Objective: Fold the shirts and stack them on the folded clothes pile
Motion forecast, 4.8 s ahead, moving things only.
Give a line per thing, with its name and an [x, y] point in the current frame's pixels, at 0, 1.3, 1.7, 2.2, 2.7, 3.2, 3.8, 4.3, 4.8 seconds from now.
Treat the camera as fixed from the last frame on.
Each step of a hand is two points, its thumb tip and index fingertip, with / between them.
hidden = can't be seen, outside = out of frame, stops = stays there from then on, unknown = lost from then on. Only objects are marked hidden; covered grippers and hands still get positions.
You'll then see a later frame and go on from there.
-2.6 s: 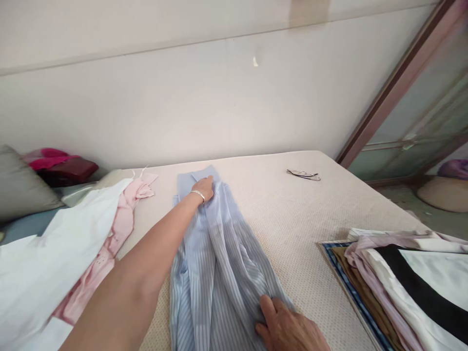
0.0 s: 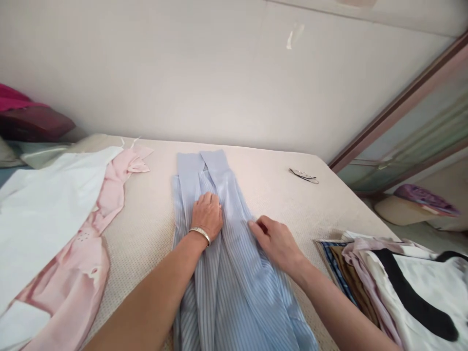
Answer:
light blue striped shirt: [230, 268] [231, 267] [233, 269] [226, 264] [225, 260] [228, 262] [229, 257] [230, 250] [226, 240]
left hand: [220, 206]/[220, 206] [217, 205]/[218, 205] [223, 211]/[224, 212] [222, 207]/[230, 201] [225, 203]/[223, 208] [219, 206]/[220, 209] [218, 206]/[221, 206] [223, 208]/[222, 197] [224, 209]/[223, 198]
right hand: [252, 224]/[261, 238] [254, 208]/[256, 218] [255, 208]/[257, 217] [235, 211]/[242, 212] [236, 211]/[233, 213] [248, 211]/[251, 215] [248, 201]/[250, 207] [223, 181]/[226, 182] unknown

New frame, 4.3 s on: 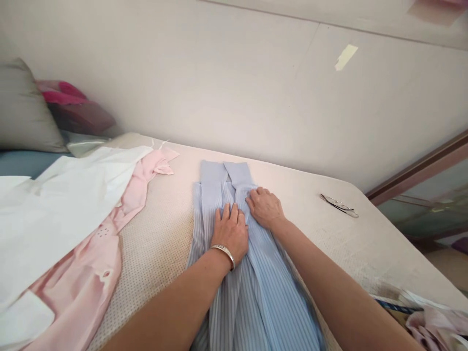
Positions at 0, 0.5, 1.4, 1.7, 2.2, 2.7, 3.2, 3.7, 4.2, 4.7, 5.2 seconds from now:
light blue striped shirt: [249, 278] [245, 264] [249, 269] [251, 270] [240, 263] [233, 260] [236, 268] [234, 269] [236, 273] [241, 303] [251, 332]
left hand: [245, 225]/[244, 212] [246, 227]/[245, 213] [236, 221]/[240, 214] [245, 223]/[248, 218] [239, 221]/[243, 217] [197, 188]/[214, 192] [214, 195]/[211, 193] [215, 194]/[210, 188] [224, 211]/[224, 197] [225, 210]/[222, 196] [218, 221]/[212, 202]

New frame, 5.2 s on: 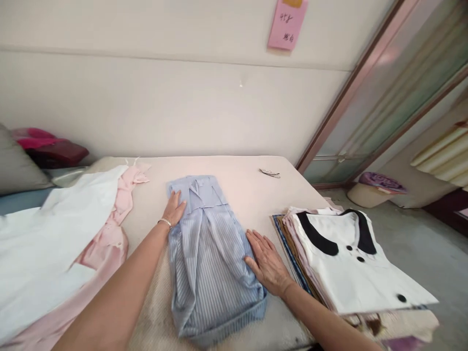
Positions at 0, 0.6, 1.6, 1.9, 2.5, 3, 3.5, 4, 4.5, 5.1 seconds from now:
light blue striped shirt: [211, 249] [207, 253] [208, 254] [209, 256] [210, 254] [212, 256] [209, 278] [200, 291] [206, 246] [202, 248]
left hand: [186, 202]/[182, 192] [159, 330]/[163, 305] [174, 339]/[186, 328] [169, 345]/[185, 331] [168, 346]/[186, 318] [168, 337]/[188, 318] outside/[180, 343] [143, 280]/[144, 286] unknown
right hand: [246, 257]/[245, 234] [259, 264]/[251, 252] [261, 313]/[244, 281] [264, 312]/[246, 287] [270, 311]/[248, 277] [273, 302]/[248, 283] [272, 307]/[254, 313] [244, 248]/[247, 256] [220, 217]/[222, 218] [218, 213]/[221, 212]

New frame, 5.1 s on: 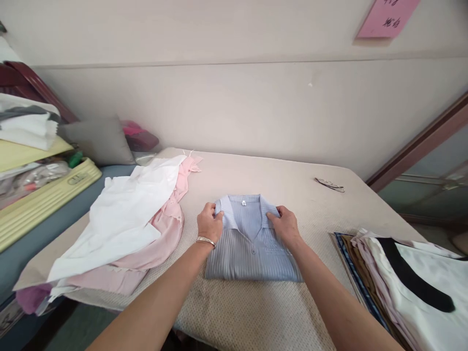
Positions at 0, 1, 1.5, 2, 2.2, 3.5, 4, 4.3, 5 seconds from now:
light blue striped shirt: [249, 242] [246, 240] [248, 240] [250, 261] [250, 259] [248, 256] stops
left hand: [221, 212]/[219, 210] [221, 239]/[221, 229] [219, 263]/[222, 268] [199, 258]/[207, 257] [210, 243]/[207, 247] [212, 239]/[208, 242] [206, 231]/[206, 236] [213, 221]/[210, 226] [215, 218]/[214, 219]
right hand: [268, 212]/[269, 212] [268, 252]/[272, 229] [291, 270]/[278, 254] [312, 296]/[288, 275] [302, 259]/[300, 261] [291, 256]/[296, 269] [292, 262]/[295, 271] [295, 264]/[294, 273] [292, 258]/[295, 269]

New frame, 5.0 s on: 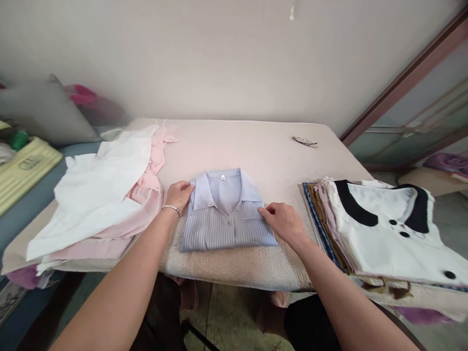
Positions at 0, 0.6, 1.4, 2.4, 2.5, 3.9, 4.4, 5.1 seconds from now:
light blue striped shirt: [227, 213] [228, 212] [227, 213] [226, 213] [226, 212] [241, 224] [446, 201] [400, 223]
left hand: [194, 185]/[194, 187] [193, 189]/[189, 183] [193, 190]/[189, 185] [192, 197]/[190, 200] [192, 199]/[189, 203] [225, 208]/[222, 203] [405, 176]/[372, 164] [371, 227]/[345, 198]
right hand: [263, 209]/[266, 217] [262, 210]/[265, 218] [259, 212]/[266, 220] [256, 215]/[261, 215] [257, 215]/[260, 217] [274, 210]/[275, 209] outside [453, 228]/[450, 226]

